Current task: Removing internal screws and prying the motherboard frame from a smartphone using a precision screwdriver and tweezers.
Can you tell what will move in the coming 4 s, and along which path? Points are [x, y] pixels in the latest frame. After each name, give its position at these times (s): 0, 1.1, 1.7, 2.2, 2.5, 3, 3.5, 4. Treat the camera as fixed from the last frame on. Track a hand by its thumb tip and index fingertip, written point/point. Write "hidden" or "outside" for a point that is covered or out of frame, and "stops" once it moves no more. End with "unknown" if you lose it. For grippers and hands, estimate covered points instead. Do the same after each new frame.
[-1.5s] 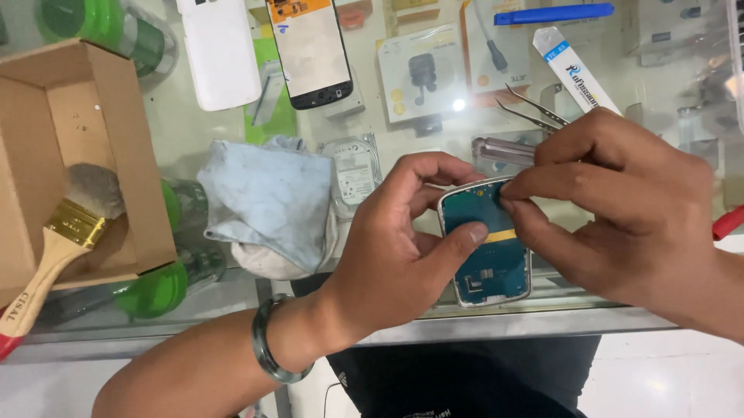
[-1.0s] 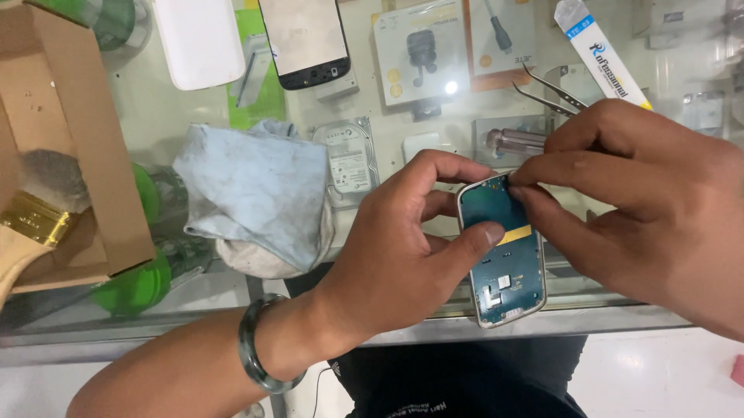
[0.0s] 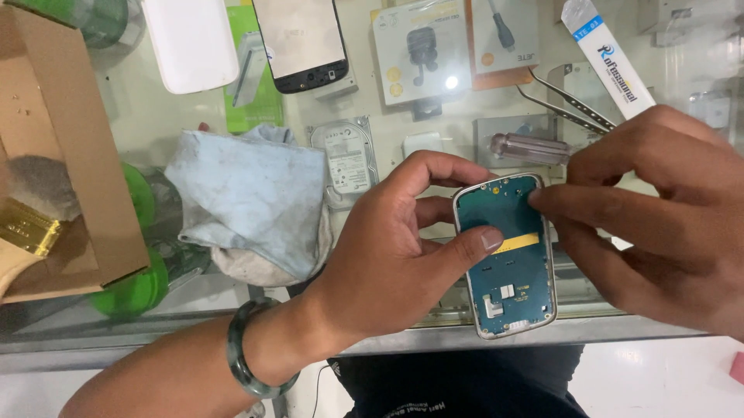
opened smartphone with teal circuit board: [506, 255] [504, 253] [503, 255] [503, 257] [500, 258] [492, 252] [490, 246] [489, 245]
curved metal tweezers: [574, 108] [574, 108] [574, 108] [574, 108] [574, 108] [606, 113] [593, 138] [569, 170]
left hand: [496, 234]/[485, 186] [498, 236]/[493, 187] [501, 239]/[495, 189] [502, 241]/[498, 191] [493, 236]/[488, 193] [482, 221]/[477, 183] [478, 216]/[473, 178] [477, 216]/[476, 179]
right hand: [561, 211]/[535, 196] [553, 218]/[524, 193] [553, 215]/[523, 192] [553, 218]/[524, 195] [668, 113]/[638, 75] [579, 112]/[594, 88] [588, 165]/[600, 123] [603, 147]/[565, 145]

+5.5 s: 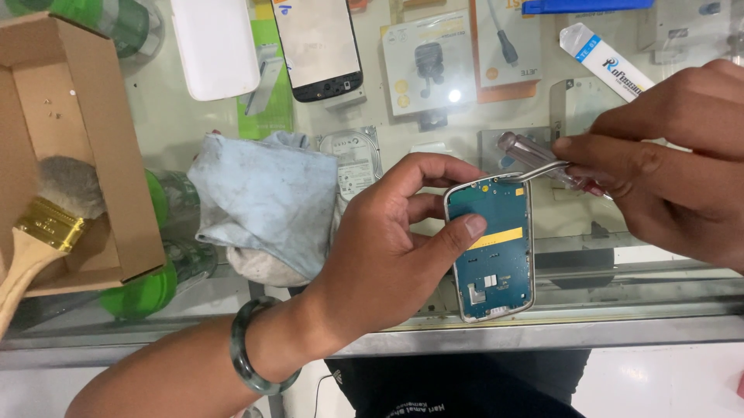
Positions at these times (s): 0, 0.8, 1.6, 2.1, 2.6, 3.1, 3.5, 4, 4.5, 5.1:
opened smartphone with teal circuit board: [491, 247] [491, 241] [486, 237] [487, 236] [480, 247] [497, 224] [411, 238] [483, 196] [468, 201] [468, 205]
curved metal tweezers: [551, 168] [551, 169] [479, 172] outside [61, 63] outside [66, 73] [282, 140] outside [599, 129]
left hand: [480, 220]/[476, 184] [477, 216]/[472, 177] [468, 200]/[464, 161] [457, 204]/[478, 171] [457, 211]/[487, 183] [470, 193]/[499, 144] [430, 250]/[430, 226] [456, 166]/[459, 125] [441, 165]/[447, 111] [439, 174]/[435, 132]
right hand: [579, 151]/[557, 152] [574, 162]/[557, 146] [533, 122]/[519, 111] [94, 116]/[89, 110] [95, 24]/[101, 31] outside/[89, 14] [215, 314]/[284, 308] [320, 398]/[342, 402] [679, 193]/[695, 153] [588, 132]/[599, 104]

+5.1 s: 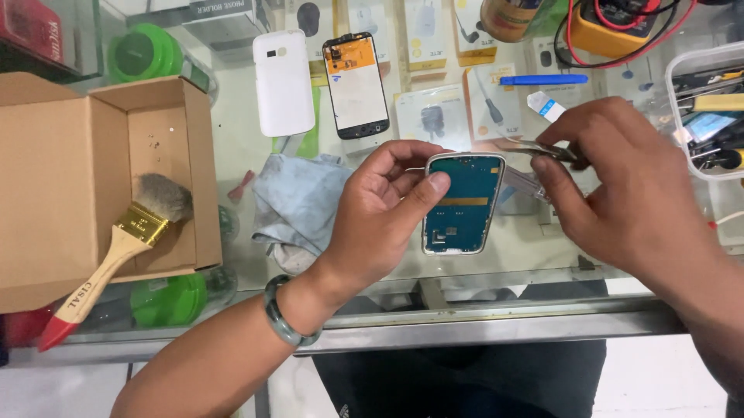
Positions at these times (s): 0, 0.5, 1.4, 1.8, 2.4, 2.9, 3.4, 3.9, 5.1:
opened smartphone with teal circuit board: [463, 204] [458, 213] [457, 204] [461, 209] [457, 263] [456, 272] [466, 262] stops
curved metal tweezers: [546, 150] [516, 152] [523, 161] stops
screwdriver with clear handle and red collar: [527, 183] [527, 183] [596, 176] [606, 170] [591, 207] [565, 216] [545, 189] [536, 202] [531, 216]
left hand: [441, 181]/[438, 155] [435, 176]/[436, 163] [434, 168]/[442, 145] [420, 156]/[446, 149] [449, 200]/[463, 199] [406, 230]/[455, 209] [443, 315]/[475, 193] [446, 221]/[475, 195] [443, 231]/[466, 201]
right hand: [546, 159]/[551, 139] [541, 156]/[531, 140] [617, 158]/[612, 95] [606, 188]/[609, 160] [621, 204]/[604, 194] [581, 217]/[581, 197] [605, 196]/[591, 161] [573, 208]/[570, 172] [573, 224]/[595, 181]

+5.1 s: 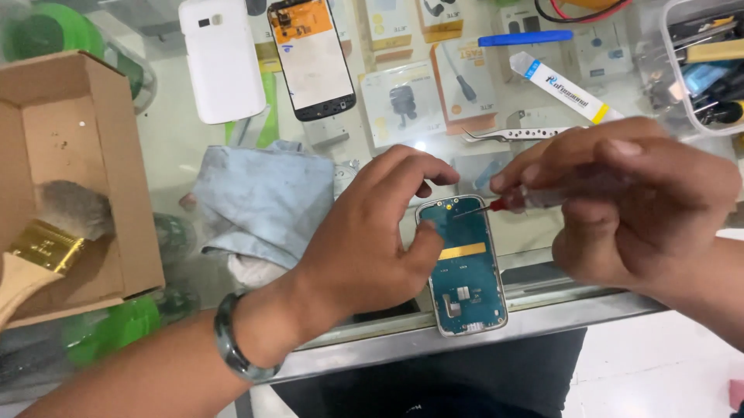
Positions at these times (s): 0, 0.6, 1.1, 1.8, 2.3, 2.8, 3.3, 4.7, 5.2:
screwdriver with clear handle and red collar: [541, 196] [520, 189] [538, 187] [526, 195] [519, 194] [521, 195] [519, 211] [532, 172] [520, 204]
left hand: [430, 224]/[454, 185] [456, 244]/[451, 200] [456, 246]/[452, 197] [457, 246]/[453, 199] [457, 245]/[453, 197] [457, 244]/[452, 198] [458, 241]/[452, 200] [460, 248]/[454, 204] [455, 244]/[454, 203]
right hand: [590, 202]/[625, 145] [552, 187]/[561, 149] [538, 195]/[531, 162] [543, 205]/[568, 155] [539, 204]/[560, 158] [542, 207]/[560, 160] [521, 235]/[541, 183] [538, 170]/[566, 119] [523, 252]/[538, 165]

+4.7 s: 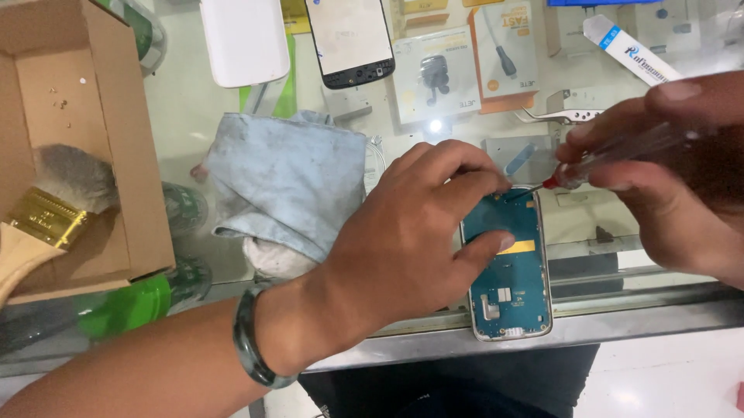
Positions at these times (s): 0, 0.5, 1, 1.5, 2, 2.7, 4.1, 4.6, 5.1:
screwdriver with clear handle and red collar: [604, 159] [591, 196] [590, 195] [596, 175] [577, 199] [585, 185] [578, 187] [580, 208] [597, 192]
right hand: [611, 157]/[662, 94] [583, 253]/[631, 150] [596, 197]/[619, 131] [575, 221]/[621, 123] [560, 264]/[623, 167] [567, 203]/[634, 136] [594, 207]/[650, 166] [586, 230]/[668, 183] [598, 206]/[683, 158]

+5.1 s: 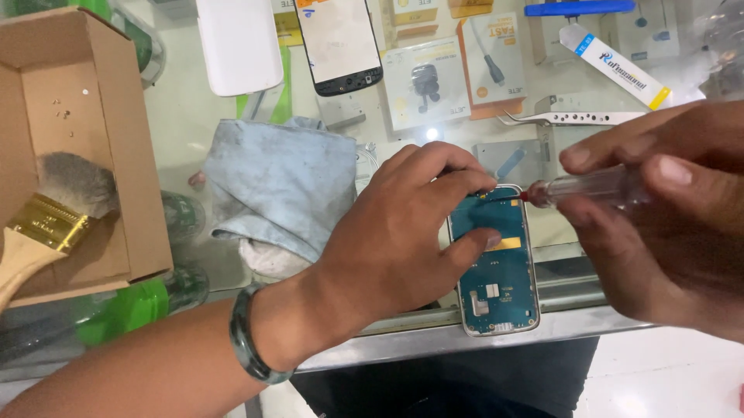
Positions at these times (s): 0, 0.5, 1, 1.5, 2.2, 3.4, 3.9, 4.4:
screwdriver with clear handle and red collar: [577, 189] [571, 175] [565, 194] [553, 191] [557, 179] [570, 174] [573, 179] [581, 172]
left hand: [491, 238]/[490, 187] [498, 231]/[503, 174] [527, 208]/[562, 173] [530, 211]/[564, 141] [525, 205]/[544, 162] [514, 202]/[543, 145] [505, 198]/[543, 133] [515, 201]/[536, 123]
right hand: [579, 203]/[651, 154] [552, 199]/[643, 124] [534, 257]/[629, 163] [562, 223]/[585, 169] [532, 239]/[582, 189] [583, 206]/[631, 183] [586, 237]/[629, 192] [584, 214]/[643, 156]

